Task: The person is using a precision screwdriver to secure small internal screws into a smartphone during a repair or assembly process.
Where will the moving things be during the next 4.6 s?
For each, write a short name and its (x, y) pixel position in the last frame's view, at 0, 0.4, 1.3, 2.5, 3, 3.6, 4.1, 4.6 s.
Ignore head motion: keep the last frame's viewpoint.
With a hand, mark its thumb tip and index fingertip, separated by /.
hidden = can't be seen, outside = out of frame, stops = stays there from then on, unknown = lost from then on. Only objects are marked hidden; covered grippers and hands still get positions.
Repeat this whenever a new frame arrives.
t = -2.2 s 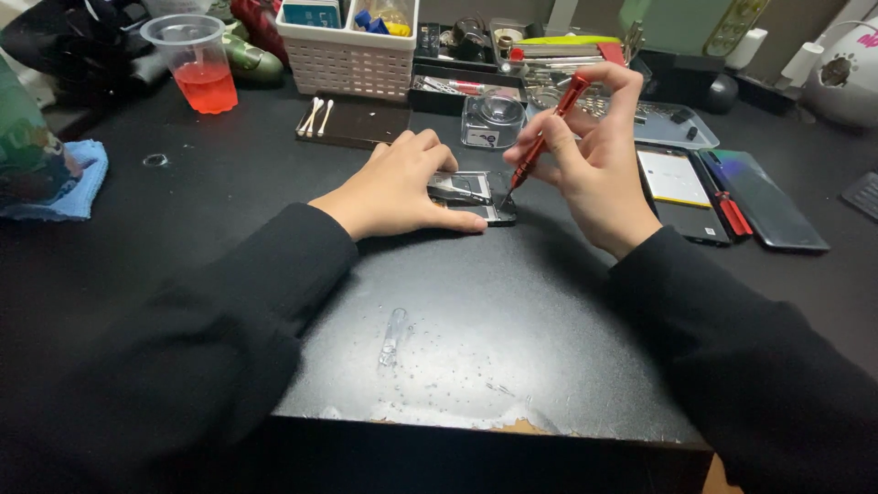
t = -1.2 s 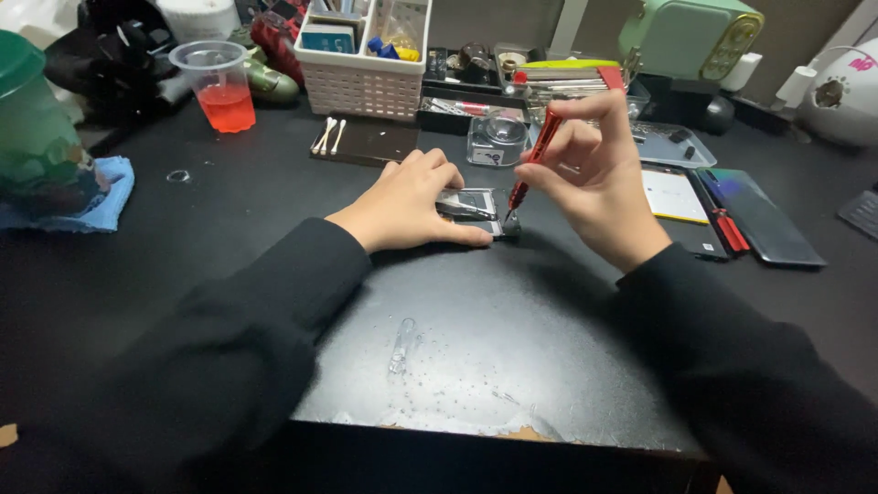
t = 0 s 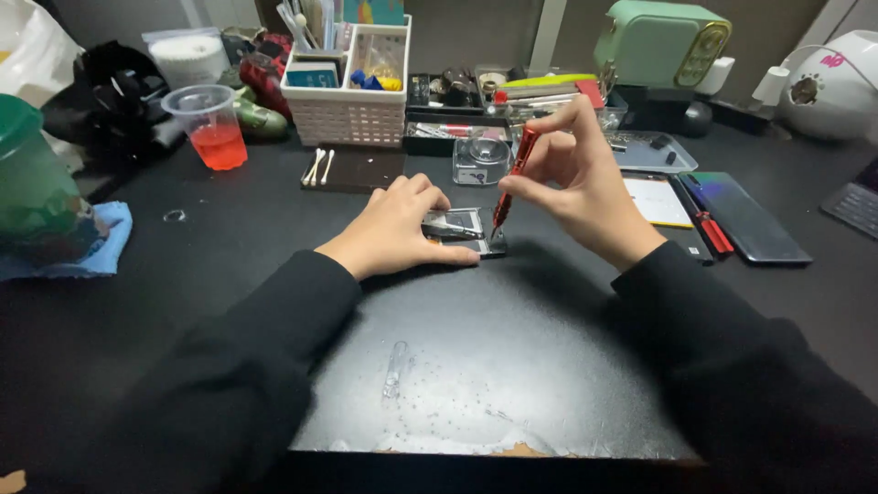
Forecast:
right hand: (503, 185)/(537, 139) (488, 184)/(525, 136) (503, 190)/(531, 132) (494, 183)/(540, 147) (494, 190)/(519, 143) (499, 184)/(542, 152) (492, 186)/(535, 149) (494, 186)/(526, 150)

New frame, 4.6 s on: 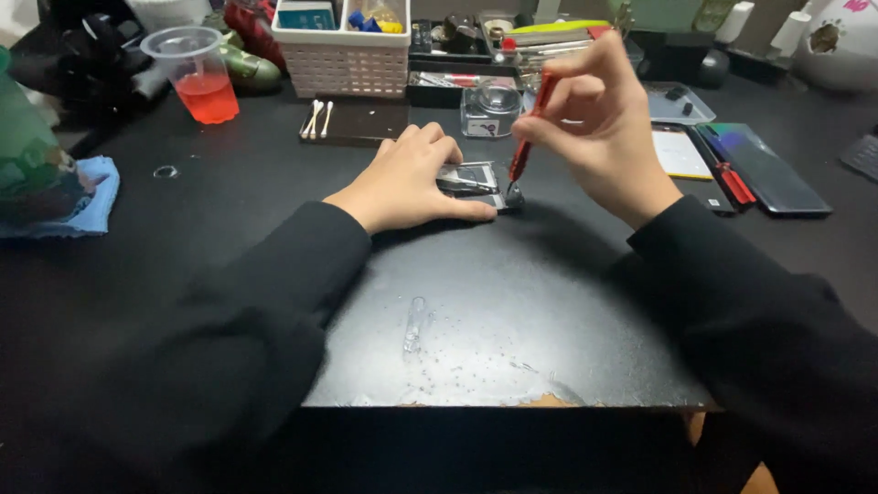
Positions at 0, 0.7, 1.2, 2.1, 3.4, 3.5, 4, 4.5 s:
red precision screwdriver: (530, 132) (498, 73) (494, 76) (509, 151) (528, 183) (531, 185) (531, 181) (576, 91)
right hand: (516, 126)/(554, 82) (490, 98)/(497, 96) (490, 90)/(498, 86) (494, 173)/(495, 175) (506, 182)/(494, 177) (505, 183)/(496, 182) (499, 179)/(488, 179) (579, 60)/(572, 26)

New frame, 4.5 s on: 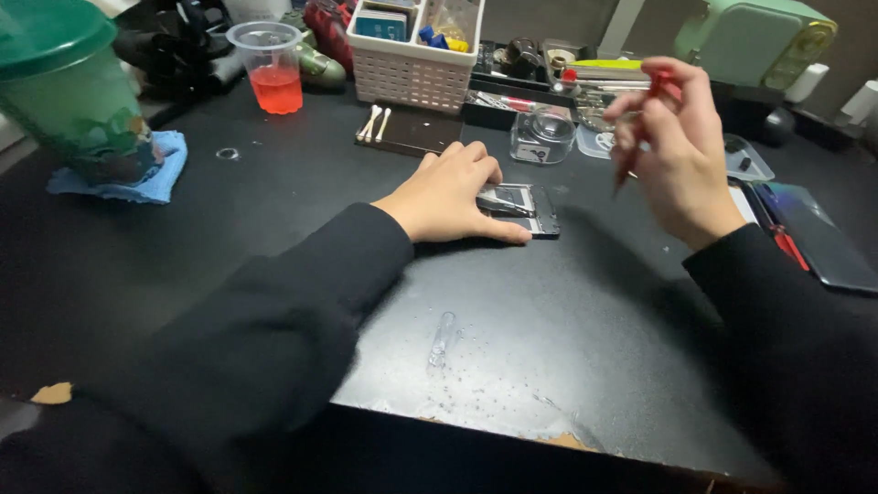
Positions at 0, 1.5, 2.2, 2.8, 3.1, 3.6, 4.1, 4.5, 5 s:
red precision screwdriver: (639, 134) (567, 140) (564, 138) (571, 143) (572, 140) stops
right hand: (648, 105)/(646, 71) (567, 132)/(588, 95) (559, 135)/(588, 100) (550, 138)/(597, 95) (563, 145)/(603, 100) (549, 141)/(600, 89) (564, 139)/(590, 87) (562, 141)/(595, 92) (575, 140)/(596, 94)

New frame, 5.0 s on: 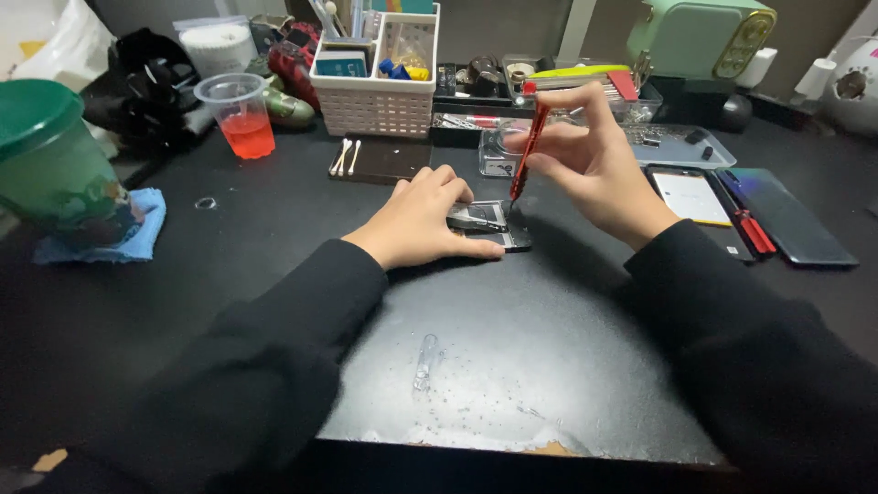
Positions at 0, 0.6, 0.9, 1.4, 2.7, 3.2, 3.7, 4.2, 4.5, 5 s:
red precision screwdriver: (527, 152) (516, 161) (518, 154) (526, 157) (526, 101) (509, 122) (506, 135) (569, 121) (560, 188) (550, 190)
left hand: (500, 256)/(470, 211) (499, 255)/(472, 210) (498, 254)/(470, 209) (498, 255)/(470, 211) (498, 257)/(467, 209) (497, 256)/(465, 211) (498, 256)/(468, 210) (500, 258)/(468, 189) stops
right hand: (529, 156)/(541, 112) (496, 159)/(521, 130) (510, 158)/(531, 127) (528, 152)/(552, 119) (516, 137)/(522, 137) (510, 144)/(514, 127) (503, 148)/(509, 138) (544, 129)/(567, 145) (539, 211)/(546, 215) (529, 210)/(537, 216)

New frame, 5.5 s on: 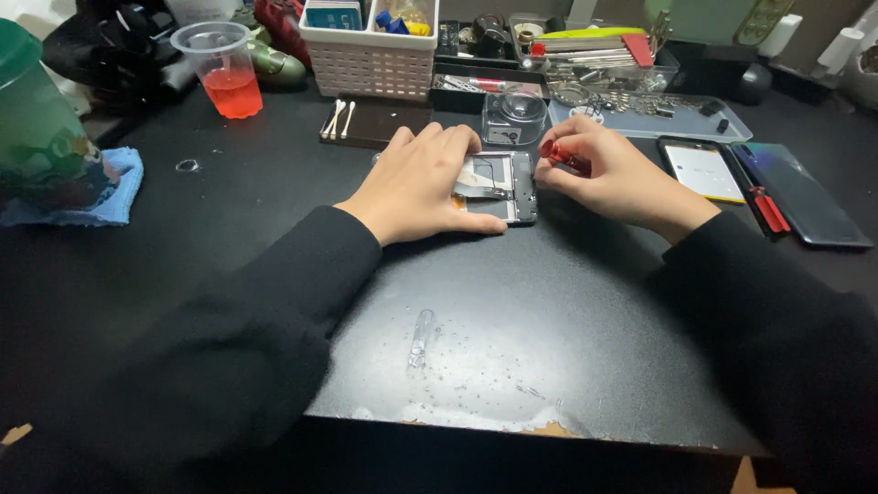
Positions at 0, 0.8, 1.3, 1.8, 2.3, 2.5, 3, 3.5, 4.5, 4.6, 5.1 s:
red precision screwdriver: (560, 155) (555, 158) (556, 156) (557, 156) (557, 158) (558, 158) (552, 160) (602, 112) (578, 125) (577, 124) (545, 123)
left hand: (505, 232)/(477, 150) (506, 231)/(474, 153) (507, 232)/(475, 153) (506, 232)/(476, 152) (507, 231)/(474, 152) (506, 230)/(473, 153) (507, 231)/(475, 153) (505, 228)/(475, 162) (506, 227)/(473, 173) stops
right hand: (536, 175)/(544, 184) (534, 175)/(540, 186) (529, 175)/(539, 183) (526, 172)/(533, 181) (526, 177)/(533, 179) (527, 179)/(533, 177) (530, 179)/(535, 185) (599, 86)/(572, 104) (586, 99)/(617, 79) (585, 98)/(617, 78) (541, 113)/(565, 78)

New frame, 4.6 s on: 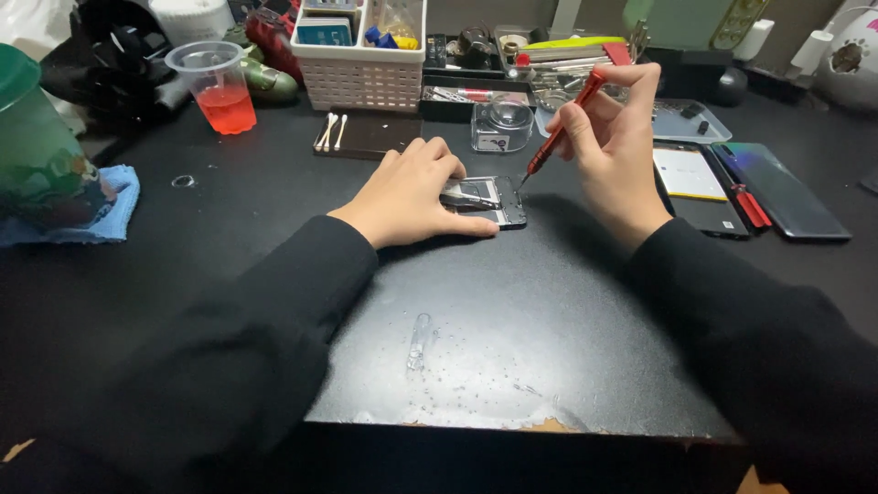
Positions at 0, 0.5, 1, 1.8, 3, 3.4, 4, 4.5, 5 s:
red precision screwdriver: (560, 130) (529, 131) (527, 128) (533, 126) (549, 128) (545, 129) (537, 128) (536, 129) (537, 135)
opened smartphone: (461, 198) (460, 198) (460, 198) (460, 197) (460, 198) (462, 199) (444, 203) stops
left hand: (496, 232)/(462, 181) (495, 231)/(461, 182) (494, 232)/(461, 182) (494, 231)/(461, 180) (494, 232)/(461, 182) (495, 232)/(463, 181) (508, 246)/(488, 217) (510, 242)/(490, 218) (507, 240)/(490, 225)
right hand: (566, 106)/(595, 86) (524, 121)/(546, 88) (500, 114)/(540, 81) (516, 114)/(558, 76) (540, 111)/(591, 83) (534, 112)/(582, 85) (533, 116)/(566, 86) (536, 119)/(565, 83) (520, 120)/(564, 85)

